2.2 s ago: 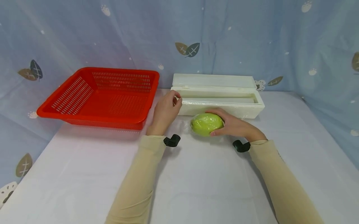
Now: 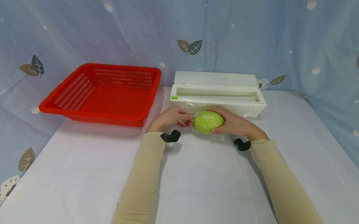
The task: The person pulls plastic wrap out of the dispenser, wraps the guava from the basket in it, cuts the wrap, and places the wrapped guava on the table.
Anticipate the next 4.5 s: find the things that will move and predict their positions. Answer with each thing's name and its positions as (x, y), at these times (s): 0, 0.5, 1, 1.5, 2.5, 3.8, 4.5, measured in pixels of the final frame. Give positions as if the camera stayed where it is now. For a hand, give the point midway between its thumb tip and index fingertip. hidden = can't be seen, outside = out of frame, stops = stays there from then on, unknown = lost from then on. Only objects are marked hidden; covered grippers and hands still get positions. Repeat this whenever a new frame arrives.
left hand: (191, 121) (186, 122) (189, 110) (199, 110) (206, 109) (203, 113) (209, 113)

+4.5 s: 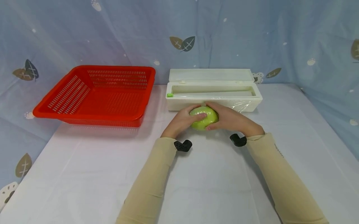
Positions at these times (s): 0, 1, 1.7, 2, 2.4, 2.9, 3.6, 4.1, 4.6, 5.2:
right hand: (203, 116) (231, 125) (222, 113) (223, 112) (223, 111) (223, 108) (215, 110) (212, 115) (206, 121) (214, 110)

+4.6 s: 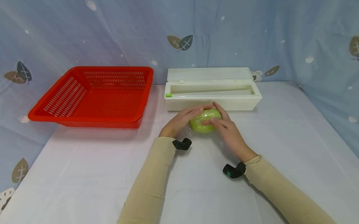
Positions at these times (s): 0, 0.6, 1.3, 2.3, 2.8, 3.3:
left hand: (207, 108) (210, 111) (214, 110) (195, 99) (189, 99) (189, 102)
right hand: (206, 121) (214, 110) (209, 115) (214, 113) stops

